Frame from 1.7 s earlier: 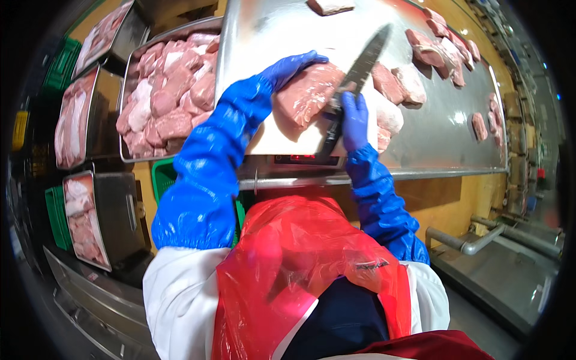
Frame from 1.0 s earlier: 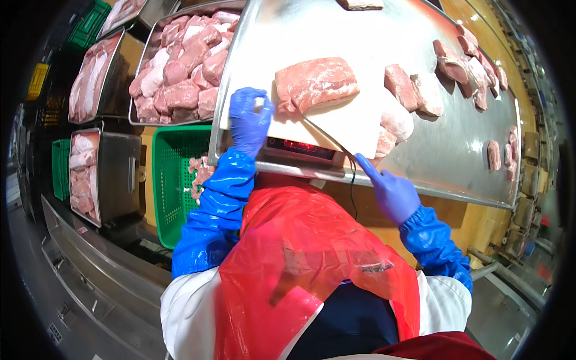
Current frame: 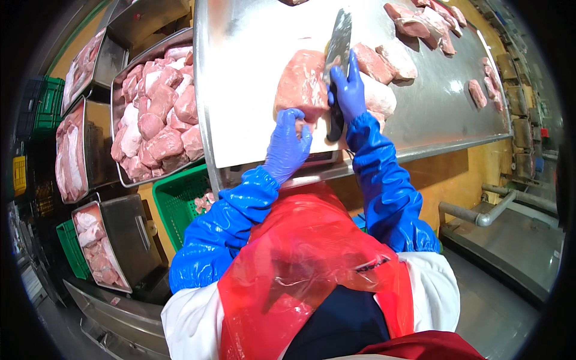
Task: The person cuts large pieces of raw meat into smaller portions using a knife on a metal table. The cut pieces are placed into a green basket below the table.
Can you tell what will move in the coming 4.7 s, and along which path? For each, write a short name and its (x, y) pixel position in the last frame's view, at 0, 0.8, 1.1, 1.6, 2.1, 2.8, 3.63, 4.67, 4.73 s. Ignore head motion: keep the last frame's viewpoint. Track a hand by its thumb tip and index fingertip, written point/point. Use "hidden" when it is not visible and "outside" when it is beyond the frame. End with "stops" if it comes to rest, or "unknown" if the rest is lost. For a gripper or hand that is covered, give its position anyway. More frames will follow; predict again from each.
large knife with black handle: (337, 65) (284, 97) (309, 131) (350, 127) (267, 108) (388, 111) (282, 101) (291, 131) (278, 118)
pink pork loin chunk: (303, 85) (298, 86) (300, 88) (284, 85) (297, 90) (287, 85) (296, 91) stops
small pink meat trimming: hidden hidden (281, 127) (271, 124) (261, 122) hidden hidden hidden hidden
left hand: (300, 125)/(296, 119) (277, 140)/(274, 139) (267, 126)/(265, 126) (258, 109)/(251, 85) (257, 133)/(253, 123) (321, 100)/(324, 81) (249, 136)/(247, 136) (265, 129)/(258, 132) (258, 134)/(252, 138)
right hand: (333, 70)/(345, 55) (310, 137)/(301, 90) (349, 170)/(321, 134) (372, 170)/(372, 131) (306, 146)/(281, 110) (383, 136)/(390, 113) (307, 126)/(300, 91) (331, 176)/(309, 141) (319, 160)/(298, 125)

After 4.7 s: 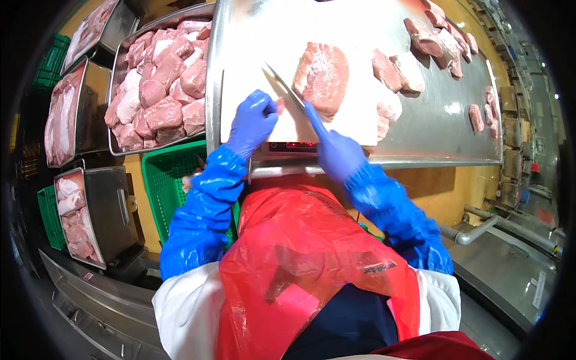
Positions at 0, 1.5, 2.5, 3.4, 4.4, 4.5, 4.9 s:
large knife with black handle: (297, 99) (335, 80) (220, 67) (410, 155) (341, 65) (336, 33) (301, 82)
pink pork loin chunk: (321, 79) (305, 102) (206, 127) hidden hidden hidden hidden
ragged marbled pork chunk: (383, 128) (383, 128) (383, 128) (353, 138) (318, 80) (315, 66) (318, 73)
left hand: (273, 111)/(266, 113) (315, 110)/(308, 81) (189, 129)/(193, 116) (355, 140)/(367, 123) (306, 71)/(291, 56) (314, 83)/(303, 61) (275, 133)/(278, 124)
right hand: (328, 148)/(315, 109) (338, 93)/(343, 69) (227, 79)/(232, 59) (398, 154)/(394, 153) (345, 49)/(337, 50) (336, 42)/(331, 46) (322, 126)/(322, 96)

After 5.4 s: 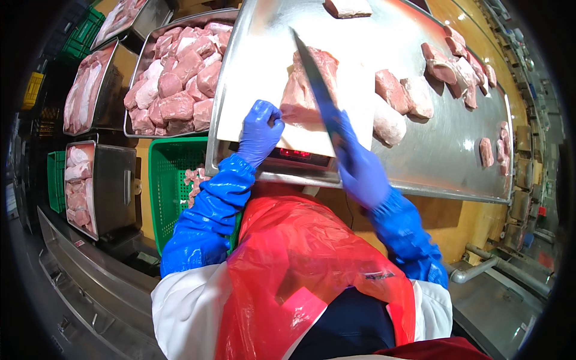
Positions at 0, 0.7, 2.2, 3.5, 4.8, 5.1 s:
large knife with black handle: (326, 103) (358, 67) (331, 111) (328, 145) (316, 153) (388, 127)
ragged marbled pork chunk: (309, 85) (317, 89) (318, 101) (306, 88) stops
thin fatty meat strip: hidden hidden hidden (275, 117) (165, 109) hidden
left hand: (278, 120)/(277, 116) (221, 152)/(216, 142) (286, 128)/(283, 124) (260, 118)/(260, 118) (168, 119)/(164, 124) (225, 163)/(224, 159)
right hand: (341, 158)/(341, 114) (351, 82)/(356, 62) (340, 169)/(350, 131) (362, 174)/(340, 146) (343, 199)/(334, 159) (377, 167)/(394, 138)

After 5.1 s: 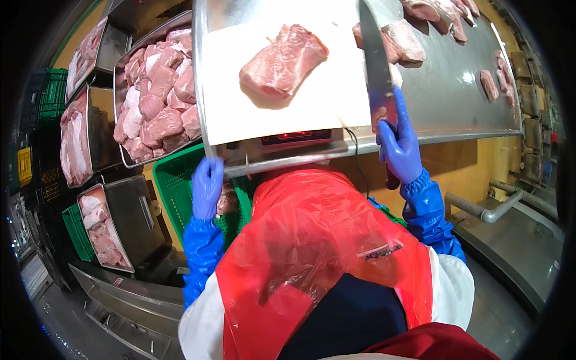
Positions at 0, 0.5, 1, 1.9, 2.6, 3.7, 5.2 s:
large knife with black handle: (380, 81) (356, 86) (324, 38) (293, 30) (335, 117) (309, 96) (334, 79)
ragged marbled pork chunk: (283, 63) (270, 79) (281, 54) (265, 73) (275, 70) stops
white cutting board: (286, 79) (286, 79) (286, 79) (286, 79) (286, 79) (286, 79) (273, 78)
left hand: (225, 167)/(223, 163) (246, 49)/(256, 50) (293, 103)/(291, 83) (249, 120)/(244, 110) (251, 107)/(247, 103) (253, 110)/(249, 106) (197, 73)/(195, 72)
right hand: (380, 126)/(390, 91) (356, 120)/(362, 87) (331, 64)/(335, 36) (302, 50)/(304, 21) (381, 133)/(353, 114) (356, 131)/(332, 95) (360, 135)/(356, 90)

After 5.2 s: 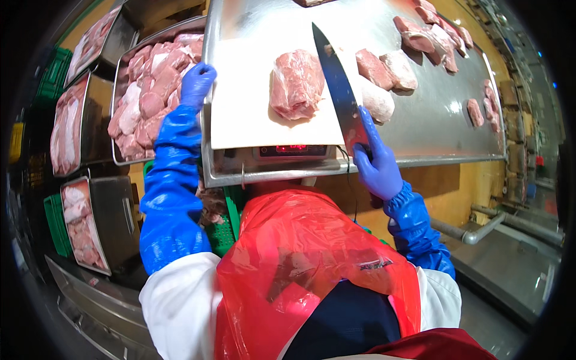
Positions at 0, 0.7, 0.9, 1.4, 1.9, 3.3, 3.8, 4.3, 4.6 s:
large knife with black handle: (344, 101) (339, 55) (340, 79) (285, 103) (342, 137) (321, 112) (365, 75) (211, 76) (376, 79)
ragged marbled pork chunk: (296, 85) (308, 85) (303, 90) (318, 89) (308, 92) (301, 76) (300, 77) (159, 118) (176, 67)
thin meat strip: hidden hidden hidden hidden (289, 112) (194, 140) hidden hidden hidden
left hand: (214, 74)/(212, 73) (297, 73)/(295, 59) (261, 48)/(266, 36) (322, 96)/(338, 74) (320, 89)/(332, 68) (207, 144)/(201, 146) (277, 71)/(267, 66) (177, 104)/(165, 99) (163, 75)/(158, 72)
right hand: (360, 153)/(362, 113) (330, 62)/(353, 42) (338, 113)/(347, 81) (311, 123)/(290, 101) (387, 161)/(362, 139) (341, 144)/(338, 106) (361, 79)/(354, 79) (228, 97)/(228, 98) (373, 104)/(368, 101)

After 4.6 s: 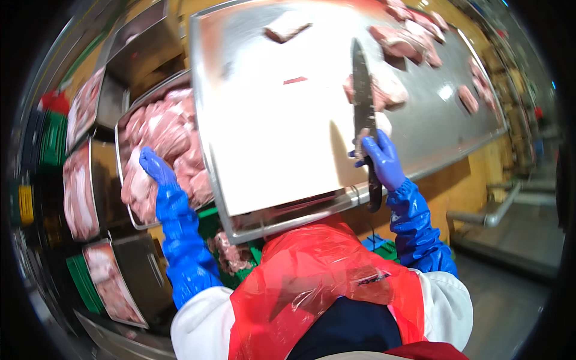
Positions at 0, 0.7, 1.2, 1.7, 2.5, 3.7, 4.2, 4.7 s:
large knife with black handle: (364, 112) (406, 141) (320, 47) (321, 81) (339, 126) (351, 178) (302, 179) (270, 147)
pork loin chunk with white fat cap: (383, 124) (395, 127) (296, 89) (304, 134) (292, 143) (294, 140) (297, 138) (299, 138)
white cutting board: (288, 144) (288, 144) (288, 144) (288, 144) (275, 152) (286, 152) stops
left hand: (156, 146)/(150, 142) (402, 113)/(400, 109) (318, 125)/(266, 86) (305, 176)/(282, 143) (219, 180)/(215, 169) (267, 172)/(259, 169) (273, 171)/(268, 173) (259, 173)/(254, 173)
right hand: (367, 141)/(361, 137) (405, 139)/(399, 136) (333, 67)/(323, 59) (321, 85)/(315, 86) (340, 143)/(339, 141) (385, 194)/(365, 175) (339, 206)/(314, 178) (294, 183)/(288, 148)

